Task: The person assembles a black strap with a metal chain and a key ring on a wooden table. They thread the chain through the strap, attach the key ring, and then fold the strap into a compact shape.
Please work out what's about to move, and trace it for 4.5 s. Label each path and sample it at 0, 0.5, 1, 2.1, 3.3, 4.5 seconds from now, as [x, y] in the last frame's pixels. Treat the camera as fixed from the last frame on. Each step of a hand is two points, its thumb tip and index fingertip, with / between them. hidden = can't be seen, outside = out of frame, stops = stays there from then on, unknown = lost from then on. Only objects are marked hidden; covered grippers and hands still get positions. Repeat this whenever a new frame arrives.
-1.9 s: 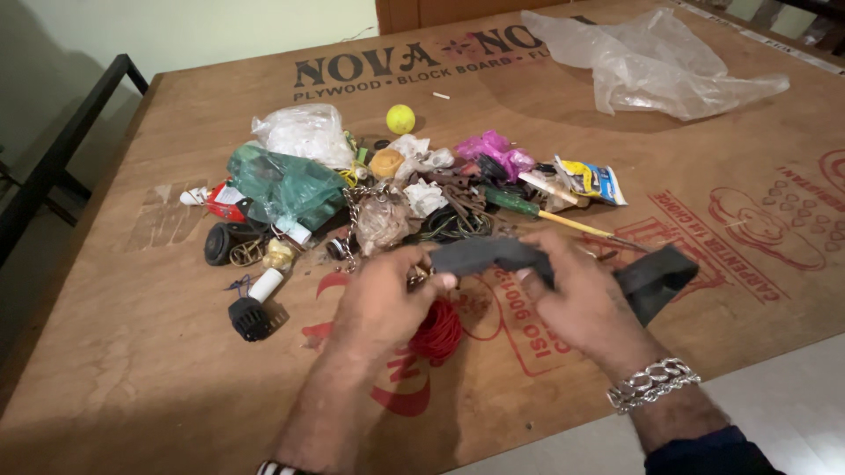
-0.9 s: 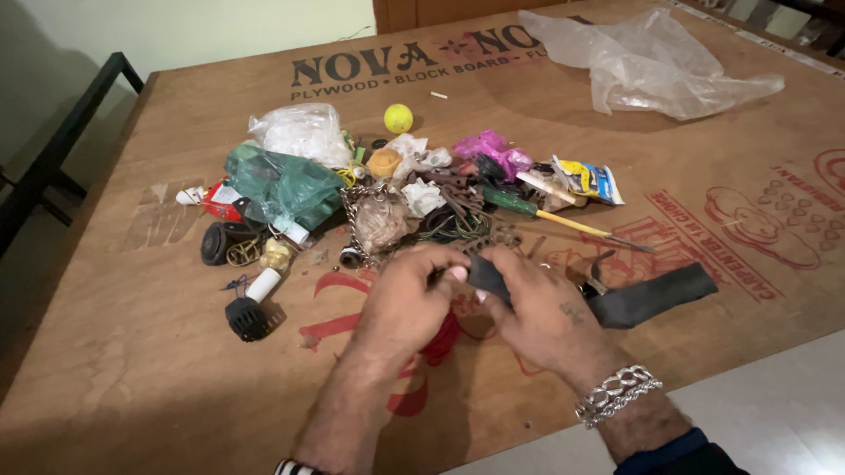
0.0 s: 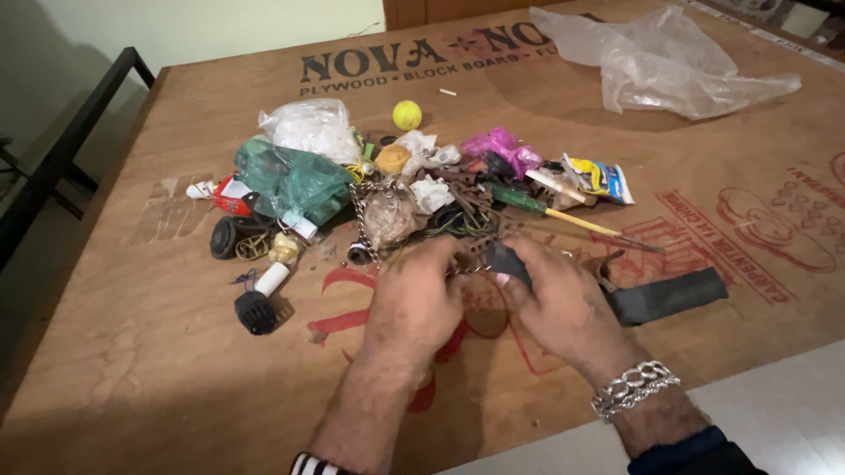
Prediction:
black rubber strap: [623, 305] [609, 301] [607, 303] [604, 310] [644, 321] [673, 331]
metal chain with key ring: [469, 269] [365, 230] [366, 229] [370, 235] [468, 267] [459, 271]
left hand: [464, 274]/[460, 249] [466, 264]/[466, 257] [462, 266]/[455, 269] [466, 268]/[453, 260] [499, 279]/[470, 262] [476, 278]/[465, 269]
right hand: [500, 279]/[504, 253] [487, 284]/[480, 254] [484, 296]/[482, 260] [477, 286]/[477, 266] [529, 255]/[527, 244] [489, 300]/[478, 242]

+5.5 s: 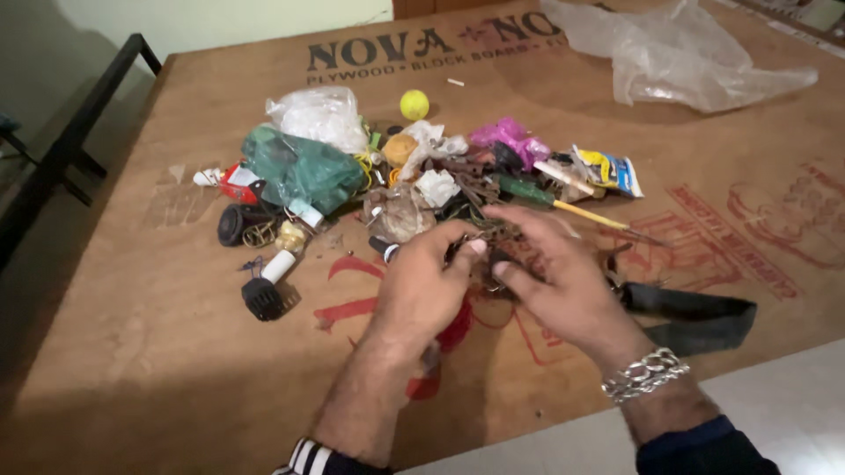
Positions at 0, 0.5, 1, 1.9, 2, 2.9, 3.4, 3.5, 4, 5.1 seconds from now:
black rubber strap: [687, 319] [691, 323] [691, 323] [691, 323] [691, 323] [691, 323] [691, 323] [691, 323] [691, 323] [572, 340]
metal chain with key ring: [478, 240] [529, 215] [503, 312] [483, 321] [485, 316] [479, 330] [468, 332] [469, 334] [470, 331] [484, 298]
left hand: [478, 243]/[477, 234] [440, 228]/[429, 231] [438, 228]/[482, 254] [435, 246]/[458, 240] [446, 249]/[471, 245] [419, 245]/[428, 249] [399, 237]/[408, 246] [405, 240]/[420, 254] [412, 254]/[423, 255] [477, 279]/[473, 268]
right hand: [502, 264]/[492, 213] [588, 196]/[574, 201] [486, 272]/[469, 268] [504, 280]/[495, 265] [484, 289]/[476, 269] [538, 272]/[533, 257] [588, 293]/[593, 284] [592, 265]/[596, 263] [563, 293]/[573, 251] [535, 252]/[534, 242]

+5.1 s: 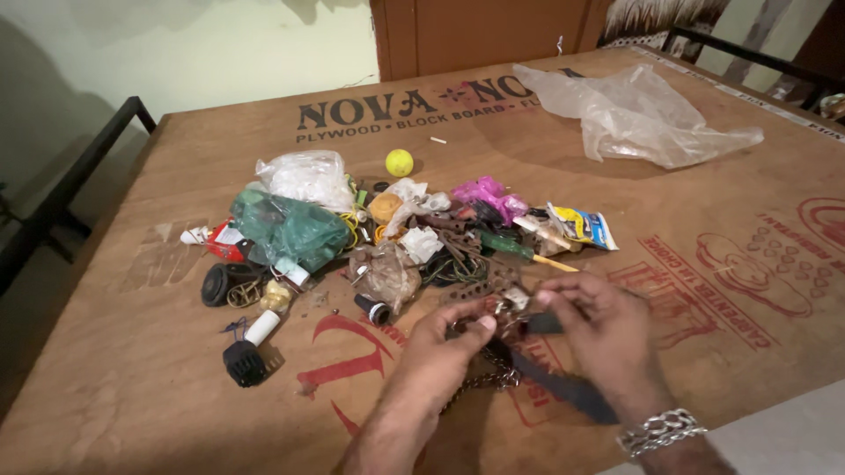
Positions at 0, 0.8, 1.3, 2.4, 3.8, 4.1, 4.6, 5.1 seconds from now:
black rubber strap: [581, 393] [625, 330] [608, 338] [608, 338] [557, 384] [574, 395] [530, 386] [488, 324]
metal chain with key ring: [495, 343] [491, 361] [485, 358] [507, 331] [530, 285] [543, 273] [481, 288] [391, 300]
left hand: [489, 323]/[484, 312] [467, 320]/[480, 319] [452, 339]/[459, 357] [484, 279]/[498, 282] [548, 325]/[533, 285] [547, 329]/[529, 274] [484, 292]/[499, 288] [322, 248]/[335, 245]
right hand: [547, 300]/[547, 290] [488, 340]/[484, 318] [526, 303]/[533, 297] [494, 341]/[495, 287] [543, 283]/[531, 238] [556, 273]/[539, 223] [504, 294]/[492, 265] [524, 350]/[537, 324]

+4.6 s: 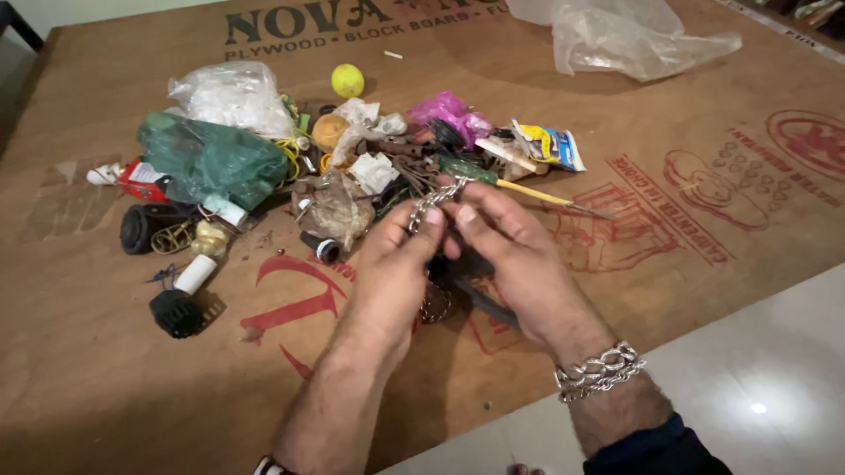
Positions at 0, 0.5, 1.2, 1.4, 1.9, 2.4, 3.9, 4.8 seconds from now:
black rubber strap: [486, 303] [443, 249] [605, 258] [607, 256] [523, 228] [561, 247] [530, 321] [455, 262]
metal chain with key ring: [433, 211] [334, 230] [362, 292] [358, 294] [338, 278] [412, 232] [399, 226] [360, 271]
left hand: [436, 214]/[453, 210] [244, 175]/[259, 170] [226, 262]/[236, 254] [289, 238]/[287, 227] [528, 286]/[507, 242] [417, 227]/[433, 219] [351, 212]/[366, 207] [299, 262]/[302, 243]
right hand: [458, 215]/[444, 186] [481, 272]/[492, 246] [635, 217]/[622, 212] [626, 222]/[614, 213] [550, 214]/[536, 212] [565, 258]/[575, 232] [483, 268]/[502, 254] [445, 268]/[446, 241]

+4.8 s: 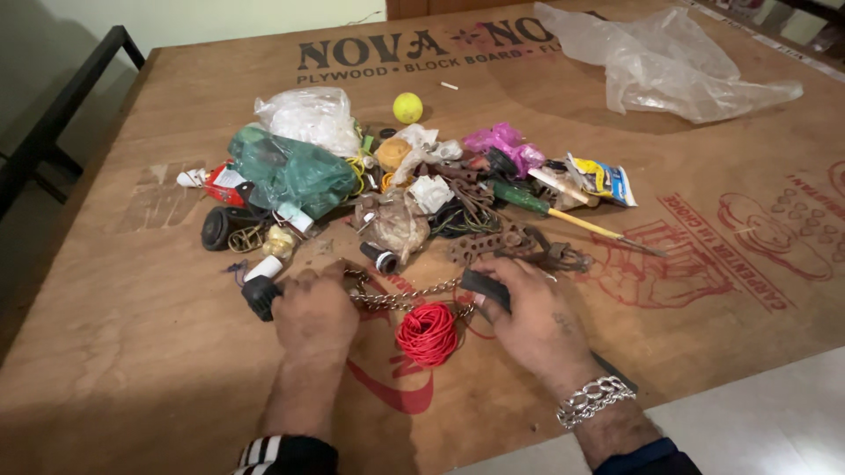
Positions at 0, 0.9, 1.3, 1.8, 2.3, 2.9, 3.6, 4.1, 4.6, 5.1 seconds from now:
black rubber strap: [495, 293] [560, 226] outside hidden hidden hidden hidden hidden hidden hidden
metal chain with key ring: [393, 298] [453, 130] outside hidden hidden hidden hidden hidden hidden hidden
left hand: [336, 288]/[339, 269] [425, 96]/[443, 72] unknown
right hand: [481, 297]/[482, 271] [539, 226]/[557, 202] outside unknown

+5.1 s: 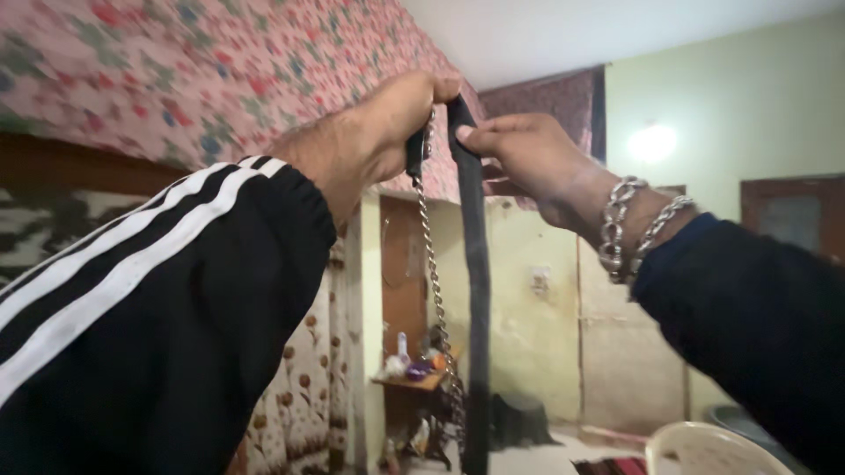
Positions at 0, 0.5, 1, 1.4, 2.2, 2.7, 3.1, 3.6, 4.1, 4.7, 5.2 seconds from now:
black rubber strap: [470, 198] [469, 305] [483, 394] [516, 428] outside outside outside outside outside outside [548, 470]
metal chain with key ring: [436, 290] [444, 432] outside outside outside outside outside outside outside outside hidden
left hand: [455, 75]/[470, 99] [484, 185]/[493, 204] [492, 422]/[500, 419] [511, 464]/[499, 448] [500, 450]/[472, 426] [512, 436]/[499, 433] [503, 432]/[509, 421] outside outside outside [576, 465]/[547, 448]
right hand: [460, 134]/[457, 150] [445, 236]/[445, 245] [486, 353]/[479, 353] [556, 410]/[545, 411] outside/[490, 464] outside outside outside outside outside outside

